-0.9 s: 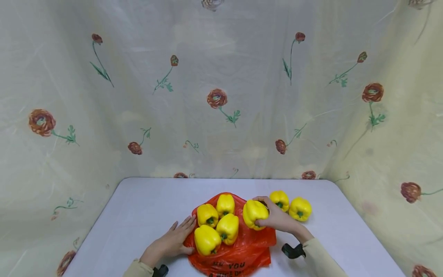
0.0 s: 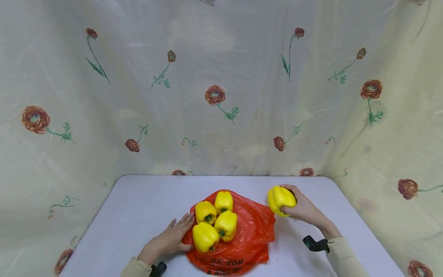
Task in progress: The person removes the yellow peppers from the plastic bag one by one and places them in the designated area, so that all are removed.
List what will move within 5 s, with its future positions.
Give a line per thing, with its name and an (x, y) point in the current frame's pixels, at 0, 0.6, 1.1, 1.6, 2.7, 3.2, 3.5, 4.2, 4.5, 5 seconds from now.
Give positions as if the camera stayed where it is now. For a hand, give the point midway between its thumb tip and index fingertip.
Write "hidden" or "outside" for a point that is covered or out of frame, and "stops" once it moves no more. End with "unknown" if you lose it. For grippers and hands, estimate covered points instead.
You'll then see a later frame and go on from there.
yellow bell pepper: (281, 201) (304, 196) (314, 199) (319, 201) (319, 210) stops
right hand: (281, 194) (303, 188) (312, 190) (318, 192) (318, 200) (319, 197) (322, 197) (322, 189) (312, 186) (284, 185)

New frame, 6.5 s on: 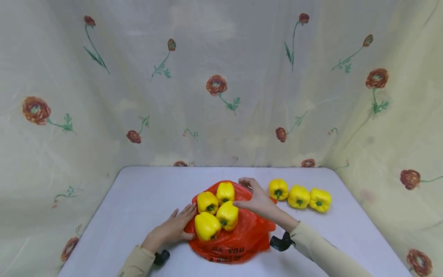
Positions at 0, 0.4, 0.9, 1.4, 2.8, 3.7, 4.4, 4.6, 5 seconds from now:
yellow bell pepper: (227, 215) (227, 215) (227, 215) (227, 216) (231, 212) (255, 197) (297, 189) (314, 189) (334, 195)
right hand: (240, 187) (236, 193) (234, 197) (234, 199) (236, 203) (259, 188) (297, 182) (313, 181) (333, 185)

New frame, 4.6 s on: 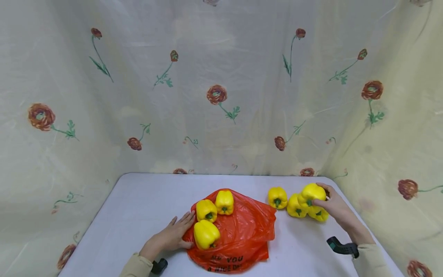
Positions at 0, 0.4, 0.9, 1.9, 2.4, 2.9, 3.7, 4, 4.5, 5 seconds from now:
yellow bell pepper: (313, 197) (332, 203) (343, 209) (342, 221) stops
right hand: (312, 189) (331, 193) (341, 198) (342, 210) (342, 210) unknown

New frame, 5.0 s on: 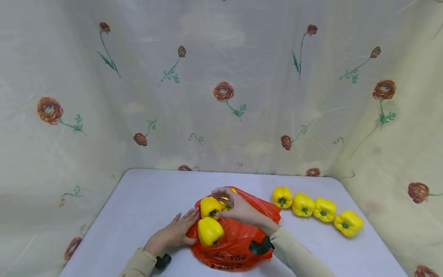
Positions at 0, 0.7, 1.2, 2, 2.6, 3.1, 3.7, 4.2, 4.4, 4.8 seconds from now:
yellow bell pepper: (210, 232) (210, 232) (210, 232) (210, 232) (211, 234) (212, 232) (217, 226) (232, 218) (241, 216) (272, 208)
right hand: (220, 198) (217, 209) (215, 212) (215, 221) (216, 225) (217, 221) (222, 215) (237, 208) (245, 206) (274, 200)

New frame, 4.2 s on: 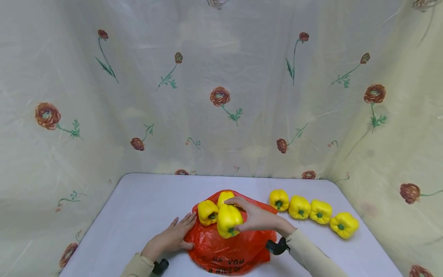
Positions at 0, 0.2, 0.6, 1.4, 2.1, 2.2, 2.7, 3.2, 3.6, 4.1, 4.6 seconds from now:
yellow bell pepper: (229, 221) (238, 219) (269, 210) (295, 221) (294, 223) (293, 224) stops
right hand: (234, 211) (242, 208) (271, 202) (295, 210) (294, 213) (293, 214) (291, 216) (292, 212) (290, 206) (276, 198) (256, 189)

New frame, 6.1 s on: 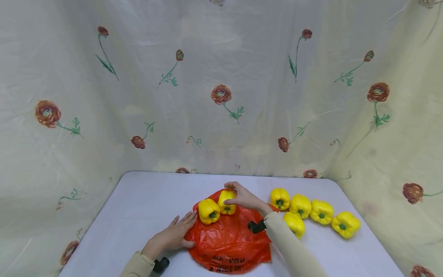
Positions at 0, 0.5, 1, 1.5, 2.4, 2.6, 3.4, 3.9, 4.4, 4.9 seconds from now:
yellow bell pepper: (228, 202) (229, 204) (229, 207) (228, 209) (226, 210) (226, 210) (227, 212) (229, 209) (231, 208) (238, 208)
right hand: (229, 190) (231, 193) (233, 197) (232, 200) (229, 202) (229, 202) (230, 204) (233, 201) (235, 199) (242, 200)

